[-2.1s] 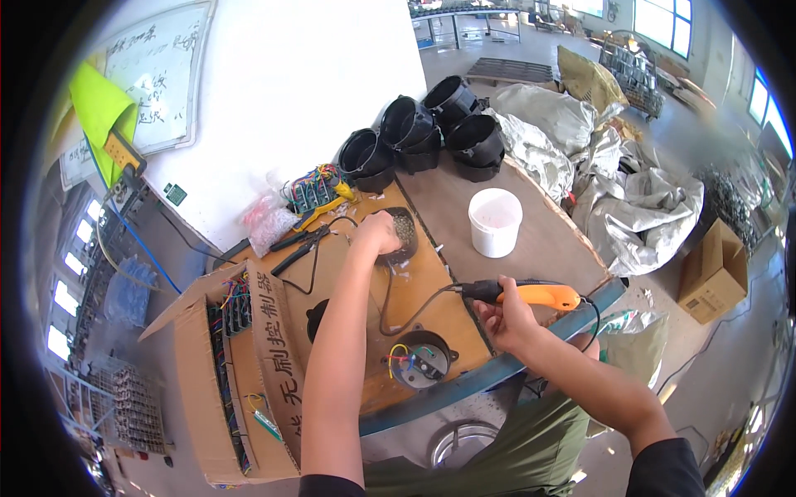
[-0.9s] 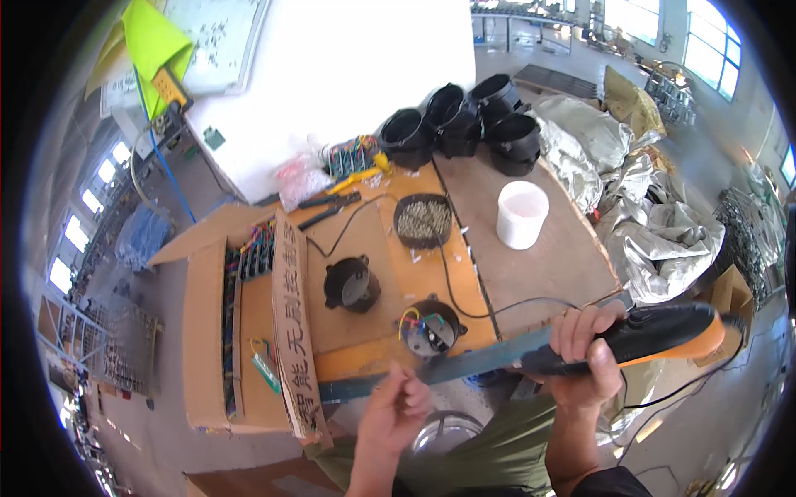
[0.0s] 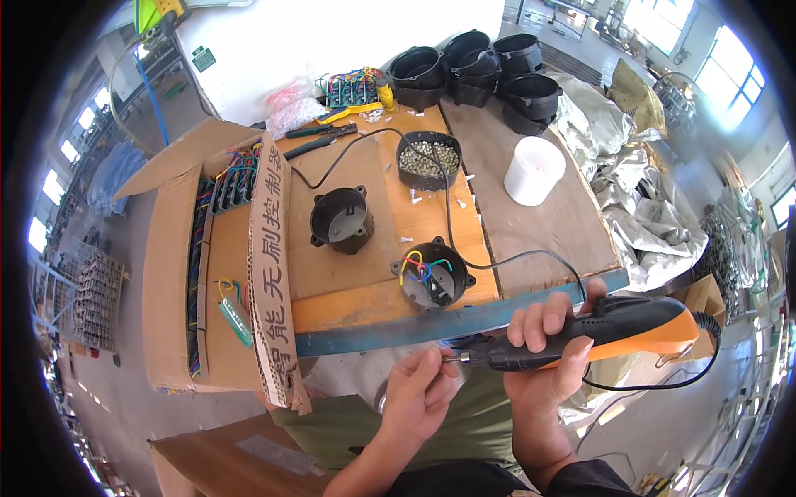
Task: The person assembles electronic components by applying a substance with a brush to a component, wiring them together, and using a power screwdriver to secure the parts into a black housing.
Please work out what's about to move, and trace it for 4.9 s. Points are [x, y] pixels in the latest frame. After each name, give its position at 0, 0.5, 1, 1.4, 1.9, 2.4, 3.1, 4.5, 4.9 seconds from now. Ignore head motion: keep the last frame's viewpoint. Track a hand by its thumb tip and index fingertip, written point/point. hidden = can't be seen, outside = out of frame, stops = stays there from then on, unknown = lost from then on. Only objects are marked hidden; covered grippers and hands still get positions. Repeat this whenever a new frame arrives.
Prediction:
orange and black power screwdriver: [591, 335] [569, 328] [554, 308] [570, 261] [479, 163] [444, 184] [448, 188] [588, 294] [568, 299]
small metal screw: [445, 358] [440, 348] [443, 336] hidden hidden hidden hidden hidden hidden
small metal screw: hidden hidden hidden hidden hidden hidden hidden [393, 365] [451, 370]
left hand: [426, 347]/[447, 354] [421, 339]/[441, 338] [424, 328]/[444, 329] [430, 315]/[423, 306] [447, 298]/[392, 274] [444, 295]/[408, 269] [446, 291]/[413, 271] [388, 369]/[396, 373] [428, 361]/[443, 356]
right hand: [582, 352]/[589, 281] [595, 349]/[608, 277] [595, 326]/[610, 255] [627, 251]/[619, 191] [407, 214]/[411, 168] [385, 238]/[383, 194] [390, 241]/[391, 201] [600, 315]/[619, 248] [548, 323]/[556, 276]

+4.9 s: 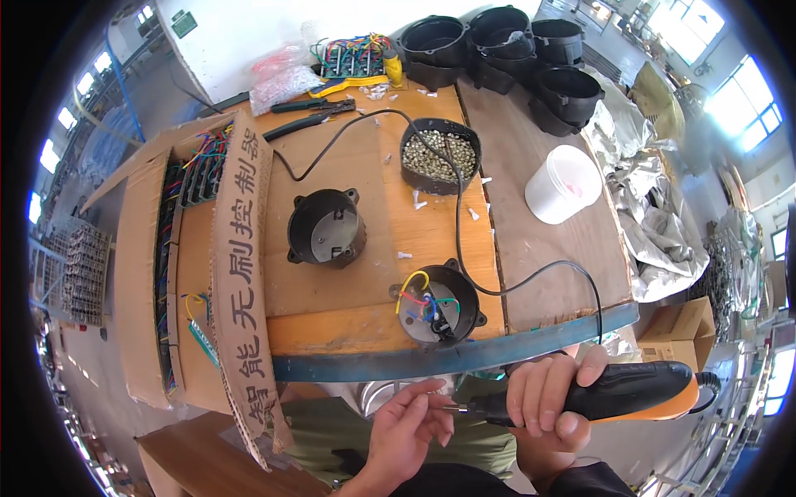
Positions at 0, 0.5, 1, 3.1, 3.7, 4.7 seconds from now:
orange and black power screwdriver: [595, 395] [594, 373] [596, 383] [548, 349] [520, 310] [558, 240]
black round housing with wired board: [438, 306] [438, 306] [438, 306] [437, 310] [432, 319] [449, 323]
small metal screw: [443, 408] [446, 397] [460, 401] hidden hidden hidden
left hand: [419, 396]/[436, 391] [432, 389]/[438, 389] [444, 399]/[451, 396] [460, 342]/[398, 290] [458, 338]/[400, 283] [472, 343]/[415, 284]
right hand: [567, 420]/[587, 362] [596, 386]/[605, 338] [607, 395]/[621, 342] [424, 340]/[438, 303] [415, 345]/[413, 286] [451, 260]/[479, 219]

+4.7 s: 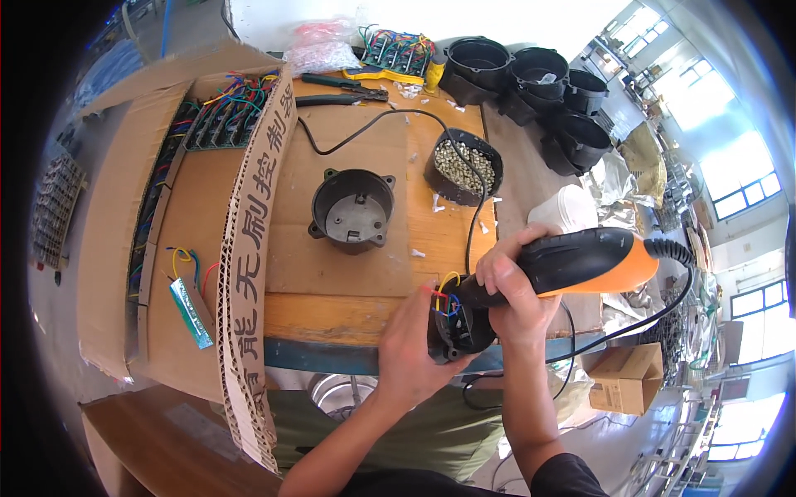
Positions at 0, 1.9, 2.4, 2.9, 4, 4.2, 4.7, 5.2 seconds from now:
orange and black power screwdriver: [566, 265] hidden hidden hidden [540, 320] stops
black round housing with wired board: [458, 326] outside [179, 495] [190, 492] hidden hidden hidden hidden
green circuit board with metal heat sink and coloured wires: [192, 312] [192, 312] [192, 312] [192, 312] [144, 307] [187, 431] [461, 402] [425, 393]
right hand: [491, 264]/[517, 233] [575, 248]/[561, 248] unknown

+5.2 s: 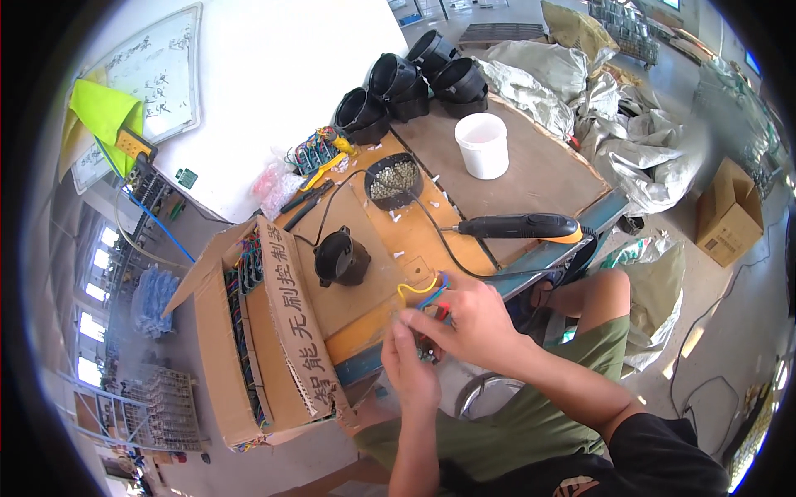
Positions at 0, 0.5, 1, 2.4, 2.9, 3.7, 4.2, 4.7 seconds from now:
green circuit board with metal heat sink and coloured wires: [420, 333] [392, 332] [410, 337] [388, 357] [387, 352] [402, 343] [411, 337] [401, 329]
left hand: [396, 326]/[419, 314] [363, 325]/[391, 305] [387, 326]/[412, 316] [360, 349]/[388, 330] [360, 346]/[388, 329] [376, 334]/[406, 317] [380, 326]/[407, 304] [429, 346]/[395, 293]
right hand: [410, 320]/[422, 305] [432, 329]/[451, 335] [445, 299]/[460, 293] [410, 333]/[428, 312] [443, 309]/[445, 296] [442, 322]/[453, 319] [501, 134]/[512, 130] [484, 127]/[488, 124]

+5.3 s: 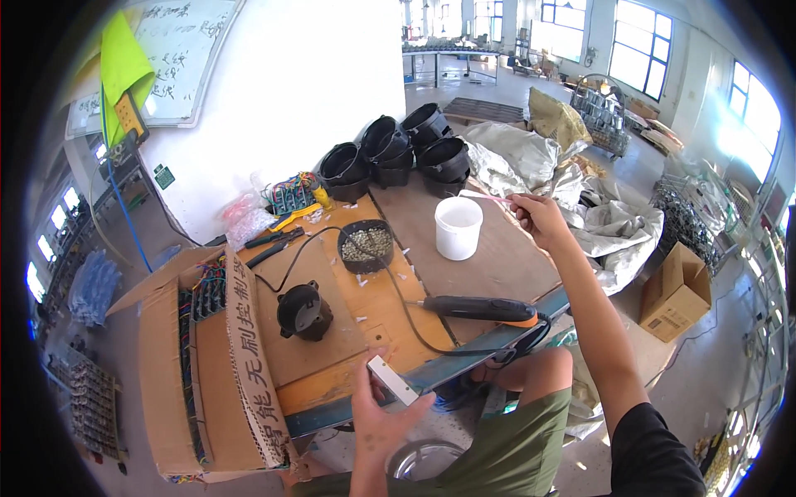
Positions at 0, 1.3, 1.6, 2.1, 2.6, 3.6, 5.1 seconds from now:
green circuit board with metal heat sink and coloured wires: [392, 381] [391, 395] [385, 404] [387, 415] [373, 407] [383, 415] [367, 402]
pink paste brush: [488, 196] [418, 368] [417, 385] [408, 367] [413, 399] [411, 384] [471, 216]
left hand: [425, 399]/[383, 355] [423, 418]/[372, 363] [418, 427]/[370, 371] [417, 438]/[371, 379] [407, 430]/[356, 376] [411, 440]/[369, 377] [396, 422]/[348, 372]
right hand: [514, 197]/[509, 201] [453, 344]/[446, 346] [447, 358]/[440, 358] [441, 347]/[435, 347] [442, 375]/[437, 376] [441, 361]/[438, 360] [545, 416]/[549, 415]

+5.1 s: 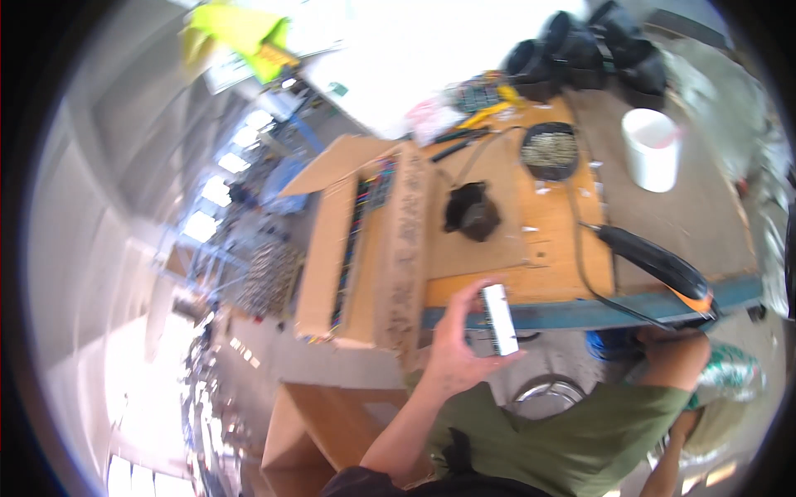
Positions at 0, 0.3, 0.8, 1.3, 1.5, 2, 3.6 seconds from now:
green circuit board with metal heat sink and coloured wires: [498, 319] [525, 323] [517, 339] [486, 340] [488, 346] [464, 364] [523, 274]
left hand: [518, 352]/[490, 282] [543, 358]/[518, 281] [536, 372]/[512, 296] [505, 376]/[481, 312] [502, 385]/[488, 317] [450, 395]/[480, 330] [545, 318]/[498, 253]
right hand: [672, 417]/[675, 419] [683, 364]/[686, 365] [709, 339]/[712, 338] unknown

